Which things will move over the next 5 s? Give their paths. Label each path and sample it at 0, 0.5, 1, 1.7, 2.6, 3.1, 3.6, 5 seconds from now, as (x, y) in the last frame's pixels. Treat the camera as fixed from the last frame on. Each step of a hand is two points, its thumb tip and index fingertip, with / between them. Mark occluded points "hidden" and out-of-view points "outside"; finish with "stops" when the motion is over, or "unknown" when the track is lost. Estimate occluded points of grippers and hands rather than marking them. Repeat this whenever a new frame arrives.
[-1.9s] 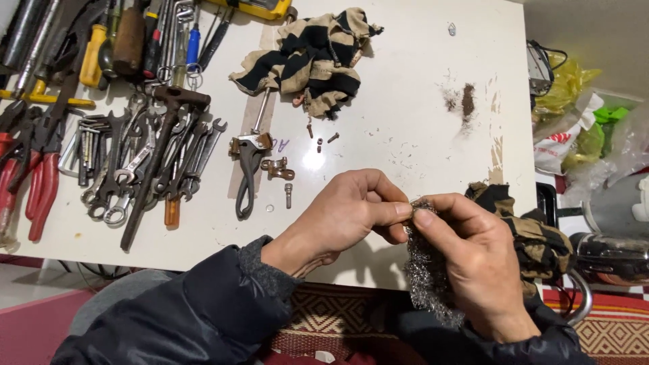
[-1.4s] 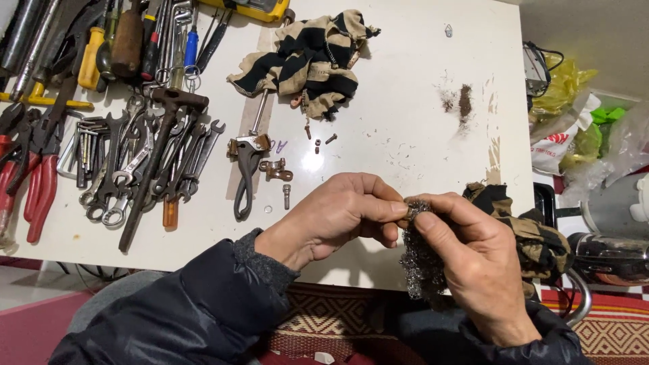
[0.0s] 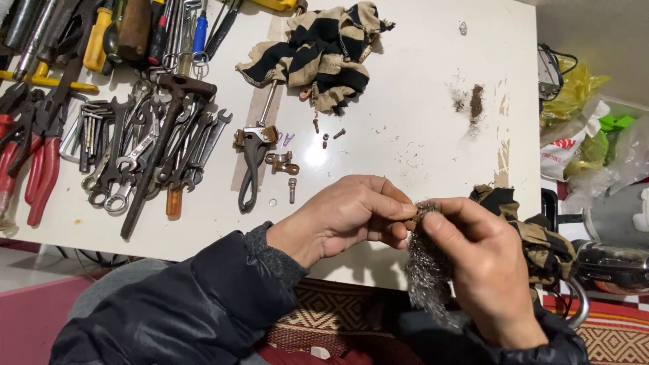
steel wool scourer: (428, 266) (421, 264) (417, 270) (425, 264) (419, 262) (426, 272) (433, 279) (426, 270)
left hand: (414, 214)/(406, 207) (413, 216)/(406, 206) (414, 219)/(407, 211) (415, 212)/(421, 208) (415, 212)/(407, 204) (419, 217)/(412, 211) (420, 220)/(410, 213) (420, 215)/(416, 205)

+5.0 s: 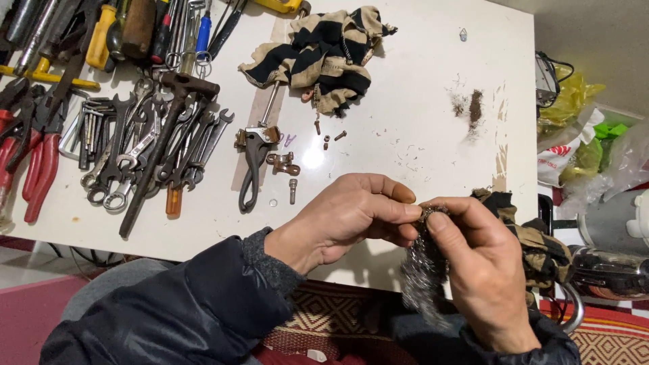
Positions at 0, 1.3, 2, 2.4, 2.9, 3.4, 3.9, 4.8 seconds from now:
steel wool scourer: (424, 269) (431, 275) (431, 278) (423, 259) (430, 246) (431, 247) (427, 249) (420, 260)
small rusty metal fitting: hidden hidden hidden (419, 204) (418, 193) (422, 190) (424, 195) (420, 203)
left hand: (419, 214)/(414, 204) (422, 216)/(409, 200) (422, 218)/(407, 208) (415, 204)/(429, 196) (413, 194)/(423, 188) (417, 193)/(423, 185) (420, 200)/(419, 191) (416, 210)/(417, 205)
right hand: (433, 219)/(423, 207) (432, 212)/(420, 212) (432, 215)/(422, 214) (440, 212)/(431, 191) (457, 197)/(464, 185) (444, 199)/(443, 190) (438, 202)/(436, 190) (431, 205)/(426, 205)

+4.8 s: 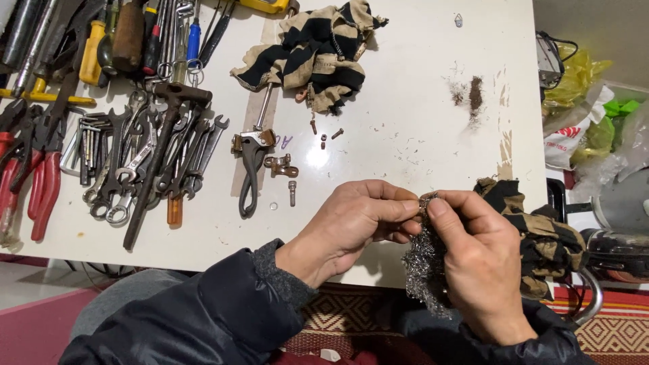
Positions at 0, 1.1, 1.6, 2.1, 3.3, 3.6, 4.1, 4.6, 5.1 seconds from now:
steel wool scourer: (425, 262) (434, 268) (424, 264) (418, 268) (424, 268) (431, 269) (418, 259) (412, 263) (421, 251)
right hand: (433, 204)/(428, 204) (435, 204)/(427, 206) (432, 204)/(421, 204) (431, 212)/(421, 213) (432, 211)/(424, 208) (437, 207)/(427, 207) (426, 215)/(428, 201) (424, 217)/(420, 205) (443, 206)/(432, 192)

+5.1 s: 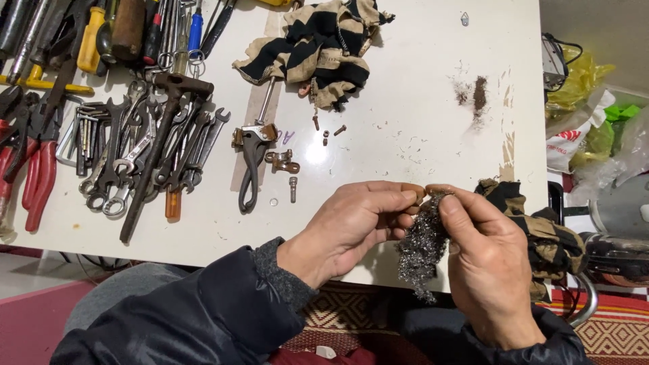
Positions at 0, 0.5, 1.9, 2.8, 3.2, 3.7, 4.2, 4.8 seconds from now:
steel wool scourer: (422, 246) (420, 252) (425, 260) (415, 259) (412, 258) (413, 257) (420, 253) (415, 255)
left hand: (413, 199)/(424, 196) (415, 199)/(423, 195) (413, 201)/(426, 196) (414, 203)/(418, 206) (414, 206)/(418, 207) (415, 206)/(416, 208) (412, 199)/(422, 202) (414, 204)/(417, 208)
right hand: (445, 202)/(434, 188) (429, 209)/(433, 194) (437, 206)/(434, 195) (429, 204)/(423, 201) (429, 209)/(426, 200) (425, 210)/(423, 202) (439, 199)/(441, 189) (428, 201)/(423, 198)

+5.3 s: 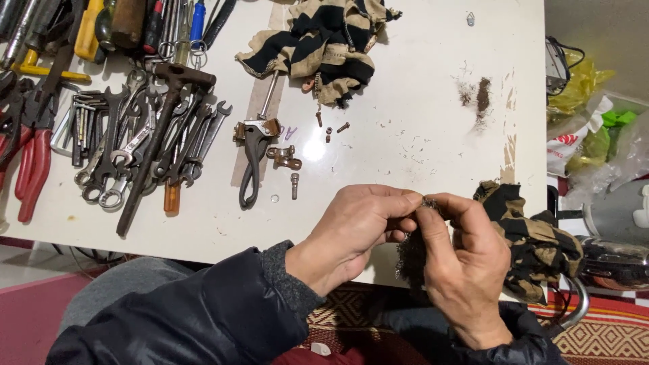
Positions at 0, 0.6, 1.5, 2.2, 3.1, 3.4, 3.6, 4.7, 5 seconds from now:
steel wool scourer: (412, 258) (419, 263) (425, 260) (421, 260) (427, 261) (425, 262) (422, 264) (431, 251) (433, 256)
right hand: (425, 210)/(429, 199) (438, 205)/(432, 203) (436, 198)/(428, 199) (433, 203)/(427, 200) (431, 220)/(429, 208) (432, 217)/(432, 206) (435, 208)/(433, 206) (450, 202)/(446, 185) (445, 202)/(447, 190)

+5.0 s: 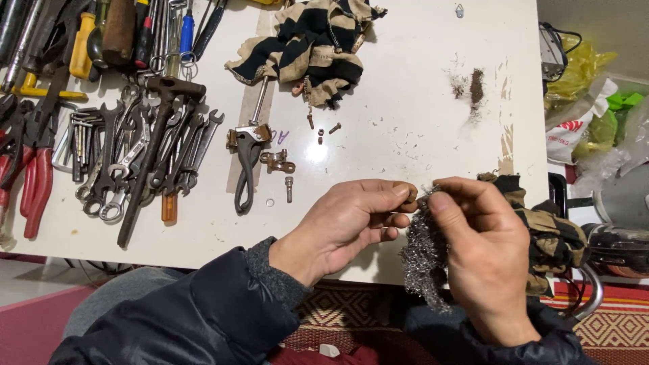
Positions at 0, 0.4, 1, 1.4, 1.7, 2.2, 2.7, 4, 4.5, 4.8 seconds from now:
steel wool scourer: (426, 253) (413, 259) (408, 261) (411, 262) (422, 261) (414, 256) (417, 265) (410, 260) (410, 265) (405, 258)
left hand: (406, 194)/(417, 195) (409, 201)/(415, 207) (406, 199)/(415, 204) (405, 200)/(412, 206) (411, 202)/(414, 209) (410, 198)/(416, 207) (412, 203)/(413, 213) (410, 203)/(418, 205) stops
right hand: (436, 198)/(438, 186) (420, 200)/(418, 199) (414, 209)/(417, 194) (416, 206)/(414, 195) (428, 198)/(421, 195) (420, 205)/(419, 197) (421, 207)/(419, 203) (418, 204)/(417, 203) (423, 205)/(419, 201) (413, 208)/(415, 200)

